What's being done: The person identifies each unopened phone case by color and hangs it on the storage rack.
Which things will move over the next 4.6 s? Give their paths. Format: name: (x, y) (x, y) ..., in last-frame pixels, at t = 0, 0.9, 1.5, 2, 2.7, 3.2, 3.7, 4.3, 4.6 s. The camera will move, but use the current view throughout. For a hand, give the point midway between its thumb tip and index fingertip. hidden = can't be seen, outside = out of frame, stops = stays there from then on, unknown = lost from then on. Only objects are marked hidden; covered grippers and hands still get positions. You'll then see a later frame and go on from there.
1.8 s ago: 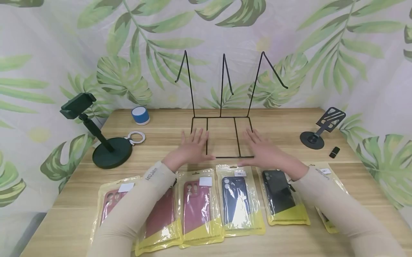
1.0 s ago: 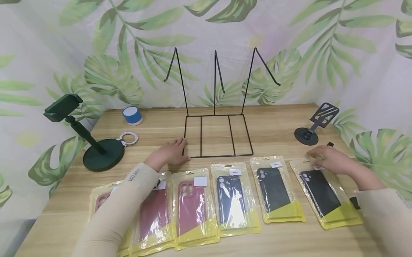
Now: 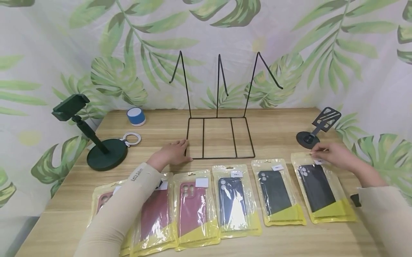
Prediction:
black phone case in yellow pouch: (321, 188) (286, 135) (273, 110) (262, 103) (255, 85) stops
right hand: (302, 155) (289, 114) (275, 85) (265, 76) (256, 60) (261, 53) (265, 112) (263, 157) (269, 163)

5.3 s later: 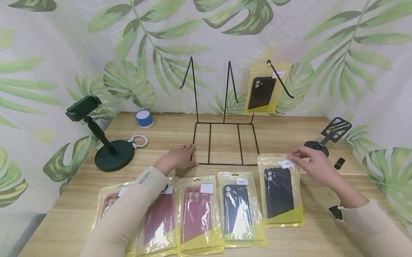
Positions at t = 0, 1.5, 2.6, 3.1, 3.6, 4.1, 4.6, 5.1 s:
black phone case in yellow pouch: (281, 191) (278, 123) (266, 99) (263, 95) stops
right hand: (279, 156) (294, 97) (277, 75) (274, 70) (282, 90) (260, 135) (243, 170) (239, 176)

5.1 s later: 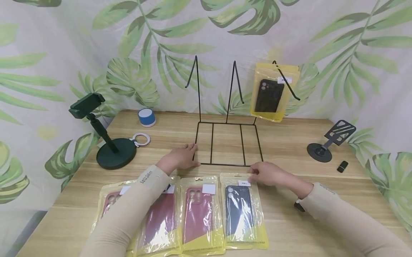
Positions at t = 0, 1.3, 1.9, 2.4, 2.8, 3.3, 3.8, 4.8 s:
black phone case in yellow pouch: (243, 210) (259, 176) (285, 139) (287, 128) (285, 127) (283, 123) (280, 117) (272, 105)
right hand: (241, 178) (272, 155) (302, 114) (304, 102) (301, 101) (296, 98) (294, 93) (284, 82)

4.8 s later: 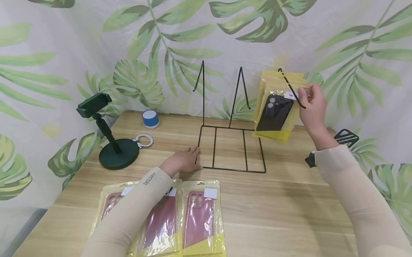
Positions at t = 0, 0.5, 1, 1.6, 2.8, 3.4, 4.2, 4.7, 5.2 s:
black phone case in yellow pouch: (277, 111) (273, 103) (279, 103) stops
red phone case in yellow pouch: (203, 220) (203, 220) (203, 220) (203, 220) (205, 216) (208, 155) (200, 119) (203, 106) (206, 94)
right hand: (290, 89) (287, 85) (293, 100) (253, 163) stops

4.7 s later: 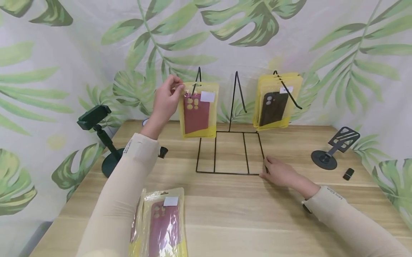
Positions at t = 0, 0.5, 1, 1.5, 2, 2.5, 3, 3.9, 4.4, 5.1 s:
red phone case in yellow pouch: (198, 111) (204, 99) (205, 94) stops
red phone case in yellow pouch: (165, 228) (165, 228) (165, 228) (165, 228) (165, 228) (165, 228) (167, 226) (182, 177) (192, 132) (199, 116)
left hand: (176, 85) (180, 77) (180, 74) (167, 100) (162, 166) (148, 197) (150, 193) (159, 149) (167, 100) (178, 89)

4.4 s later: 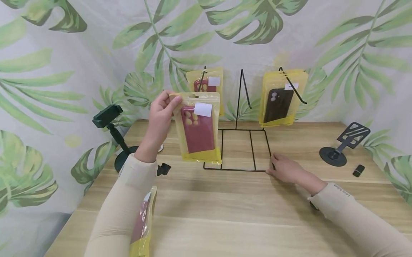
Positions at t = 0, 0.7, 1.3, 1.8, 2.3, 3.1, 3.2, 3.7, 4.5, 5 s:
red phone case in yellow pouch: (198, 128) (205, 114) (208, 102) (207, 99) stops
red phone case in yellow pouch: (140, 225) (140, 225) (140, 225) (140, 225) (140, 225) (140, 225) (140, 225) (140, 225) (126, 226) (126, 227)
left hand: (173, 99) (184, 88) (187, 80) (186, 79) (177, 94) (156, 164) (149, 171) (130, 189) (112, 198) (109, 199)

